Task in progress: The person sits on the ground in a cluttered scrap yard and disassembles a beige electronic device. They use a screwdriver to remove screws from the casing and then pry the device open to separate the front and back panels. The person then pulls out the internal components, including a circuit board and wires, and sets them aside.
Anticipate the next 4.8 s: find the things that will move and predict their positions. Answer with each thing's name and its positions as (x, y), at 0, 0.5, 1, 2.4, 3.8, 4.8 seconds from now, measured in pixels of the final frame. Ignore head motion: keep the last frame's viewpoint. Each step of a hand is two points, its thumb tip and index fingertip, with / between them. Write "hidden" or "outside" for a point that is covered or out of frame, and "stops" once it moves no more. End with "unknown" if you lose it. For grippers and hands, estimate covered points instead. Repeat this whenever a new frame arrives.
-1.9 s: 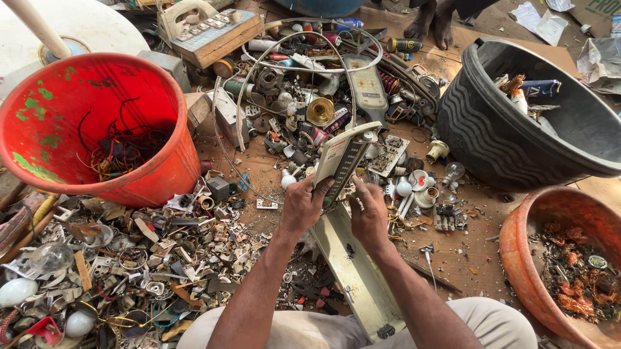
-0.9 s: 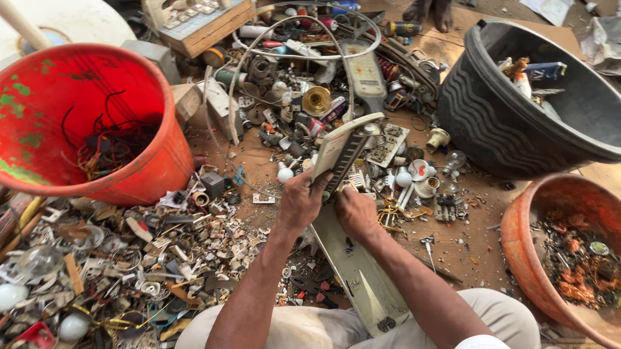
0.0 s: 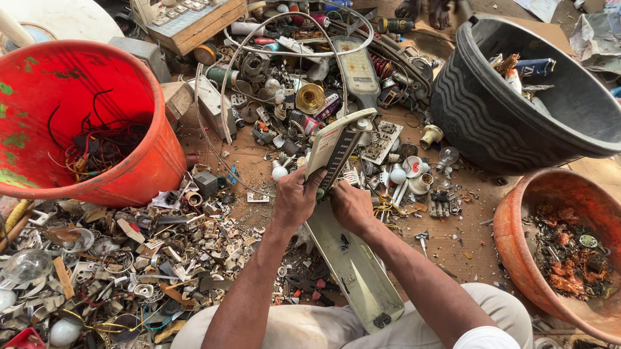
right hand: (333, 197)/(334, 194) (333, 196)/(335, 195) (344, 201)/(342, 195) (331, 229)/(335, 218) (323, 203)/(328, 200) (313, 214)/(320, 203)

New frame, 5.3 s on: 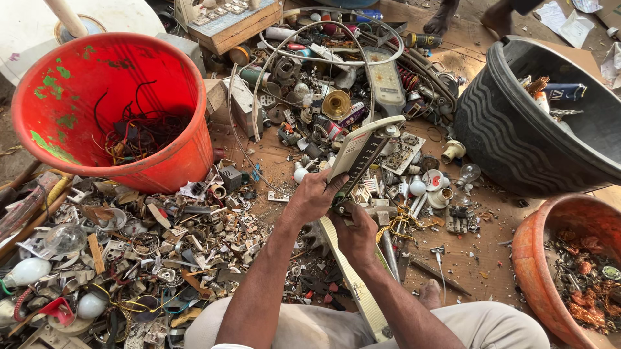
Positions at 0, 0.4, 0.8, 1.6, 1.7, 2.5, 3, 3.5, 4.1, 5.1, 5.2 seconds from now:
right hand: (332, 214)/(339, 205) (332, 214)/(338, 206) (331, 215)/(338, 207) (327, 212)/(334, 206) (328, 210)/(332, 204) (326, 214)/(327, 201) (331, 225)/(317, 212) (331, 224)/(335, 215) (330, 220)/(337, 209) (328, 214)/(323, 207) (328, 216)/(322, 208)

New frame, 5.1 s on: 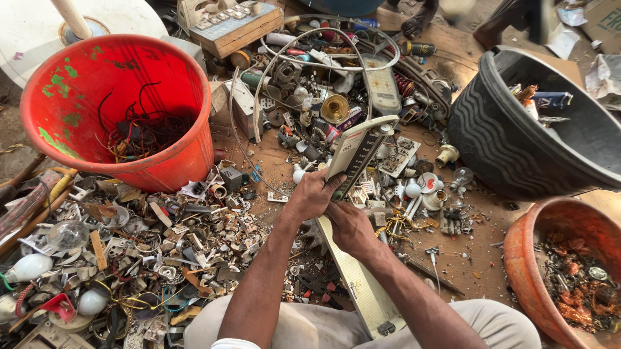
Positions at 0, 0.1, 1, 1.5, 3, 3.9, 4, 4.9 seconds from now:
beige hinged blood pressure meter: (347, 172) (347, 172) (335, 182) stops
left hand: (344, 177)/(345, 171) (344, 177)/(344, 170) (303, 208)/(307, 202) (314, 213)/(314, 213) (312, 208)/(313, 210) (316, 210)/(313, 210) (316, 210)/(313, 211) (313, 207)/(312, 204)
right hand: (328, 213)/(323, 206) (328, 215)/(322, 207) (333, 213)/(333, 218) (313, 214)/(317, 211) (316, 213)/(320, 196) (316, 209)/(317, 199) (315, 208)/(317, 198) (328, 210)/(310, 207)

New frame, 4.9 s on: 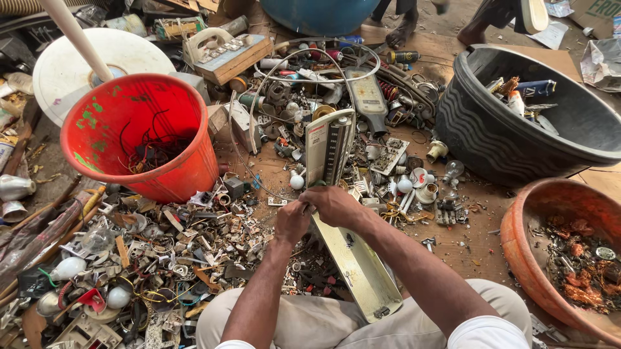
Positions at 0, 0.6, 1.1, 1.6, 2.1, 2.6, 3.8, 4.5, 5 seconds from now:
right hand: (317, 202)/(301, 201) (307, 202)/(314, 198) (316, 202)/(320, 200) (310, 209)/(318, 209) (302, 203)/(313, 193) (310, 198)/(317, 197) (316, 201)/(307, 197) (319, 198)/(316, 196) (319, 198)/(315, 196)

